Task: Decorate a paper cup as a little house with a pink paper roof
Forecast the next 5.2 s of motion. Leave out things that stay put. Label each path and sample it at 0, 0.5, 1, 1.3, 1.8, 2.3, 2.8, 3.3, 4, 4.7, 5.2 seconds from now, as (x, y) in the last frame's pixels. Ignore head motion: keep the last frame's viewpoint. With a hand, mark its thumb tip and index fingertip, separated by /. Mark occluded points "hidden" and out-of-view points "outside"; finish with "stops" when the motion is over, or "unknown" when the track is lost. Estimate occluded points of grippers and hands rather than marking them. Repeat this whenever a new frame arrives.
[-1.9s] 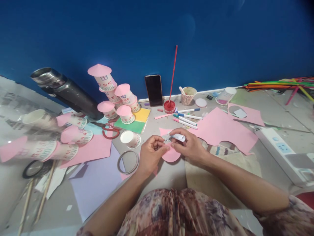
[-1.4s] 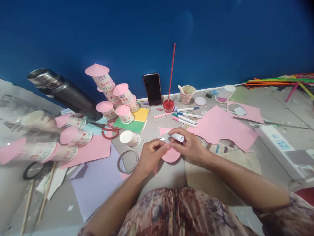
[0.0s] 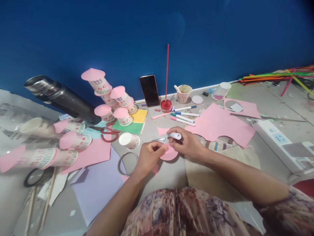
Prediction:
pink paper circle (cone roof): (169, 153) (169, 155) (171, 153) (169, 150) (169, 148) (170, 148) (162, 143) (167, 142) (169, 149) (172, 149) (168, 143)
white and blue glue tube: (174, 136) (174, 136) (178, 139) (182, 127) (179, 132) (177, 134) (180, 130) (178, 133) (176, 133) (190, 115) hidden
left hand: (170, 147)/(166, 152) (170, 147)/(166, 153) (169, 146)/(168, 147) (166, 144)/(164, 149) (164, 143)/(166, 146) (166, 144)/(168, 142) (152, 145)/(162, 138) (158, 142)/(154, 130) (173, 154)/(172, 151) (165, 146)/(162, 152) (161, 140)/(161, 143)
right hand: (173, 144)/(167, 135) (173, 145)/(167, 136) (173, 140)/(168, 136) (177, 131)/(174, 125) (173, 140)/(170, 130) (173, 139)/(166, 133) (171, 136)/(171, 128) (173, 142)/(172, 127) (173, 142)/(171, 129) (186, 114)/(181, 112) (194, 117)/(191, 115)

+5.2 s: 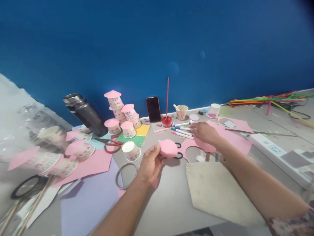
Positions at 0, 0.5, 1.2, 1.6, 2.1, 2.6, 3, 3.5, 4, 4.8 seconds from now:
pink paper circle (cone roof): (168, 148) (166, 147) (172, 153) (170, 146) (167, 145) (161, 152) (159, 152) (156, 152) (159, 152) (163, 151)
white and blue glue tube: hidden hidden hidden hidden (196, 137) (196, 137) (196, 137) (196, 137) (195, 132) (167, 148)
left hand: (162, 144)/(162, 149) (160, 144)/(161, 147) (168, 153)/(165, 150) (163, 144)/(165, 145) (158, 143)/(163, 139) (148, 143)/(164, 143) (149, 144)/(161, 143) (146, 142)/(159, 140) (146, 140)/(161, 140) (150, 146)/(165, 139)
right hand: (193, 130)/(190, 130) (197, 131)/(198, 131) (192, 133)/(193, 137) (175, 151)/(177, 152) (176, 146)/(174, 150) (168, 156)/(167, 150) (196, 124)/(196, 128) (192, 119)/(193, 124) (199, 136)/(204, 135) (169, 150)/(170, 150)

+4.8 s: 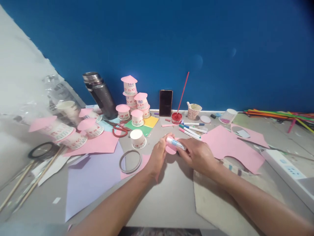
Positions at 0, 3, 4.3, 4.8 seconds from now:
pink paper circle (cone roof): (171, 146) (176, 141) (173, 145) (174, 145)
left hand: (160, 137)/(174, 134) (168, 139)/(180, 134) (166, 136)/(173, 136) unknown

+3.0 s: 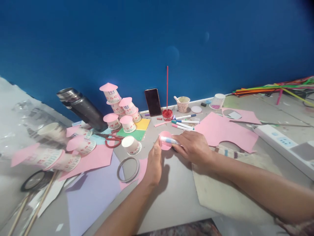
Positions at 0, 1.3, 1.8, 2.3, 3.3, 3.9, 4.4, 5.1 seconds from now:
pink paper circle (cone roof): (165, 141) (166, 144) (167, 144) (167, 145) hidden (167, 144) (167, 145) (168, 147)
right hand: (172, 143)/(173, 141) (170, 146)/(172, 145) (171, 140)/(176, 145) (170, 145)/(171, 142) (170, 144)/(172, 144) (170, 145)/(176, 149) (175, 141)/(182, 150) (172, 138)/(184, 151)

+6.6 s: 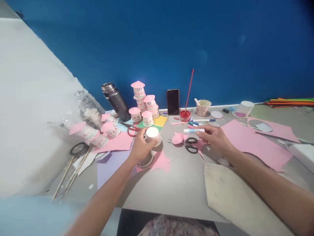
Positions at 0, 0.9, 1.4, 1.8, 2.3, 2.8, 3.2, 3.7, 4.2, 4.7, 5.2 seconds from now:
white and blue glue tube: (193, 131) (195, 142) (195, 143) (192, 149) (195, 156) (196, 150) (194, 154) (198, 154) (199, 164) (200, 152) (199, 154)
white decorated paper cup: (153, 136) (183, 161) (173, 152) (173, 152) (176, 155) (172, 157) (179, 163) (181, 163) (180, 162) (177, 164) (181, 164)
left hand: (159, 140)/(154, 130) (181, 170)/(188, 157) (177, 161)/(180, 149) (177, 160)/(180, 148) (179, 164)/(183, 151) (178, 167)/(181, 152) (182, 172)/(187, 158) (182, 175)/(188, 162) (183, 172)/(185, 164) (180, 176)/(182, 164) (183, 176)/(186, 158)
right hand: (195, 131)/(194, 131) (196, 140)/(194, 144) (195, 141)/(192, 142) (193, 150)/(189, 148) (195, 156)/(193, 155) (197, 149)/(193, 149) (194, 153)/(190, 152) (197, 153)/(194, 154) (196, 165)/(194, 165) (198, 153)/(196, 152) (197, 151)/(195, 153)

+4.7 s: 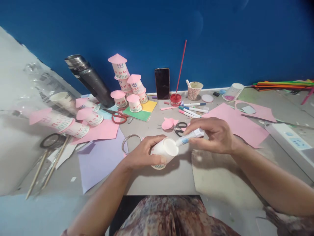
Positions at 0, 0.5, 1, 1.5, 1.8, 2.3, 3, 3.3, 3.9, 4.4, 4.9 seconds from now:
pink paper circle (cone roof): (168, 124) (168, 124) (168, 124) (167, 122) (168, 122) (163, 113) (156, 134) (162, 136) (169, 139) stops
white and blue glue tube: (189, 137) (188, 139) (198, 109) (202, 99) (197, 104) (188, 115) (186, 122) (183, 124) hidden hidden hidden
white decorated paper cup: (164, 151) (169, 151) (172, 142) (172, 142) (172, 142) (172, 142) (172, 142) (172, 142) (172, 142) (172, 142) (172, 149)
left hand: (168, 163)/(171, 150) (172, 161)/(175, 144) (165, 138)/(162, 124) (163, 129)/(163, 131) (164, 126)/(165, 131) (154, 119)/(152, 120) (149, 139)/(144, 145) (154, 139)/(149, 144) (163, 139)/(156, 145) (164, 140)/(158, 142) (175, 153)/(158, 122)
right hand: (188, 138)/(185, 137) (187, 136)/(185, 138) (200, 105)/(197, 110) (203, 97)/(205, 103) (197, 105)/(201, 106) (190, 117)/(189, 116) (188, 127)/(187, 124) (184, 127)/(183, 120) (179, 138)/(172, 131) (172, 147)/(166, 135) (181, 130)/(174, 123)

